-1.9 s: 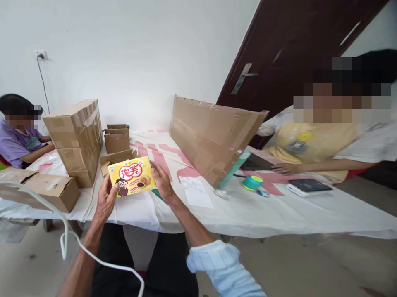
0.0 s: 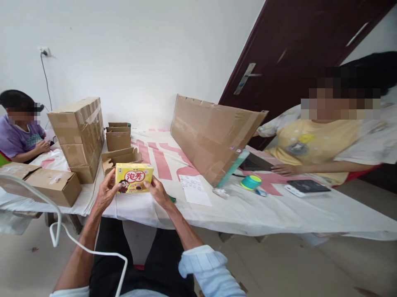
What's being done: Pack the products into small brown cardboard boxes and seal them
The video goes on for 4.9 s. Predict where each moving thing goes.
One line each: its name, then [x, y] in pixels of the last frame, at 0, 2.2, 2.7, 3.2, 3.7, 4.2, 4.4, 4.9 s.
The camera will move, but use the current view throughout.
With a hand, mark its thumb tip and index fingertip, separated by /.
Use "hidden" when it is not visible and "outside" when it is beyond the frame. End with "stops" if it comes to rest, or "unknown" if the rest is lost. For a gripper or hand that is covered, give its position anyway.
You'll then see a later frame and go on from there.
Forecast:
yellow snack box: [134, 178] [117, 141] hidden hidden hidden hidden hidden hidden
small brown cardboard box: [119, 158] [120, 157] [121, 150] [122, 143] [120, 149] stops
small brown cardboard box with clear tape: [56, 186] [56, 186] [56, 186] [56, 186] [56, 186] [73, 192] [73, 193] [91, 196]
right hand: [143, 181]/[141, 175] [169, 189]/[166, 185] [170, 198]/[168, 192] [170, 197]/[169, 192] [169, 200]/[168, 197] [168, 201]/[168, 199] stops

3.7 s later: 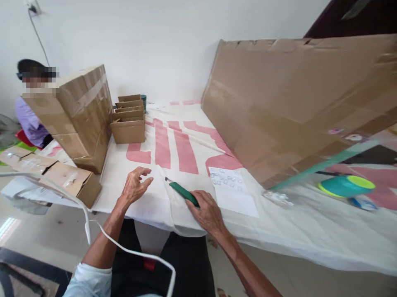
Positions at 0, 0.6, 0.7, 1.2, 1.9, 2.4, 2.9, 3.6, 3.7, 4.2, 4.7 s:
small brown cardboard box with clear tape: [73, 183] [76, 185] [78, 186] [95, 191] [130, 194] [138, 197] [150, 198] [152, 197] [149, 196] [155, 206] [155, 205]
scrap of clear tape: hidden hidden hidden hidden hidden hidden hidden [114, 202] [114, 202] [129, 198] [132, 204]
left hand: [152, 179]/[153, 174] [57, 178]/[54, 173] [53, 180]/[52, 175] [74, 187]/[74, 183] [109, 211]/[104, 175] [119, 216]/[110, 180] [128, 227]/[113, 185] [134, 226]/[126, 184] [136, 226]/[127, 180] [142, 223]/[134, 178] [140, 222]/[133, 180]
right hand: [188, 199]/[188, 194] [186, 201]/[187, 197] [186, 201]/[186, 197] [187, 202]/[187, 198] [158, 194]/[157, 185] [152, 201]/[149, 195] [165, 196]/[165, 194] [166, 190]/[166, 183] [143, 196]/[141, 190] [132, 193]/[131, 198] [128, 189]/[128, 196]

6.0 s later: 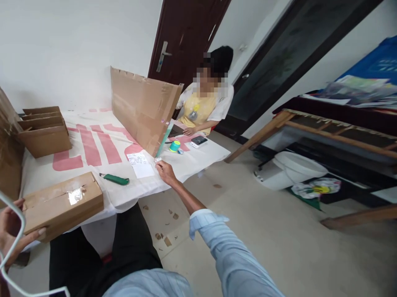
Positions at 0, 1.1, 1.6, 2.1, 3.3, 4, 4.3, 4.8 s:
small brown cardboard box with clear tape: [62, 205] [63, 207] [64, 206] [74, 207] [68, 215] stops
left hand: [50, 225]/[25, 202] [47, 233]/[22, 211] [47, 228]/[24, 212] [54, 232]/[32, 212] [54, 235]/[40, 212] stops
right hand: [156, 165]/[156, 168] [136, 168]/[136, 173] [137, 168]/[140, 174] [136, 173]/[136, 175] [89, 198]/[83, 196] [85, 194]/[85, 199] [85, 190]/[88, 197] [87, 189]/[90, 195]

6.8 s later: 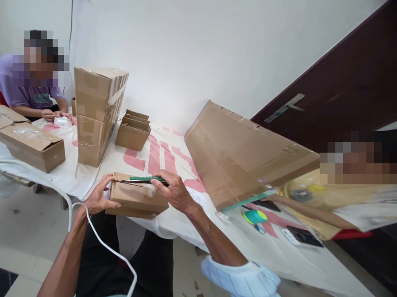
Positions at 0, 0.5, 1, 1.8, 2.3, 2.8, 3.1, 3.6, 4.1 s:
green utility knife: [146, 179] [143, 177] [195, 181] hidden hidden hidden [172, 206] stops
pink and white wipes pack: hidden hidden hidden hidden [138, 192] [138, 192] [138, 192] [137, 193] [157, 181]
left hand: [120, 205]/[119, 180] [119, 203]/[119, 179] [118, 201]/[118, 175] [120, 200]/[117, 166] [120, 201]/[117, 167] [121, 202]/[117, 167] [120, 203]/[117, 168] [120, 203]/[117, 169] [121, 204]/[118, 165]
right hand: [151, 178]/[152, 183] [146, 178]/[150, 182] [195, 181]/[191, 182] [157, 193]/[156, 193] [148, 205]/[145, 206] [152, 198]/[154, 191] [148, 198]/[146, 192] [143, 201]/[135, 189] [160, 185]/[149, 166]

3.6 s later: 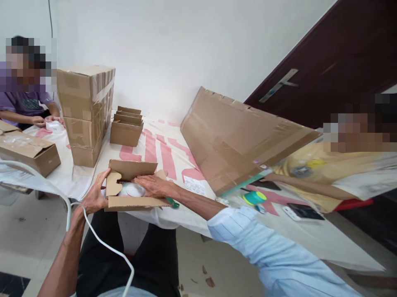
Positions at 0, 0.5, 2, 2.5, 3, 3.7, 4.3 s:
pink and white wipes pack: [132, 190] [147, 175] [140, 150] [153, 115] [148, 114] [130, 140] [131, 142]
left hand: [117, 201]/[111, 168] [118, 203]/[112, 165] [129, 154]/[129, 148] [136, 125]/[134, 106] [134, 123]/[125, 93] [127, 145]/[121, 133] [124, 147]/[128, 138]
right hand: [141, 197]/[132, 186] [153, 180]/[141, 162] [171, 168]/[153, 164] [164, 130]/[158, 120] [162, 132]/[168, 108] [169, 197]/[166, 191] [168, 196]/[167, 191]

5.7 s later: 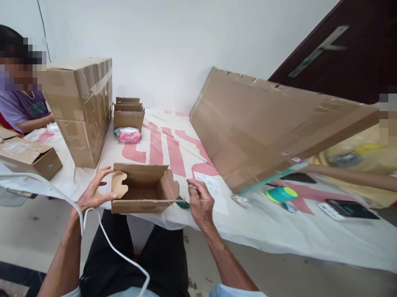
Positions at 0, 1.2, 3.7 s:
small brown cardboard box with clear tape: [144, 190] [148, 202] [130, 154]
left hand: [116, 194]/[115, 171] [126, 230]/[119, 179] [117, 164]/[115, 153]
right hand: [190, 185]/[185, 182] [167, 211]/[165, 204] [147, 175]/[150, 158]

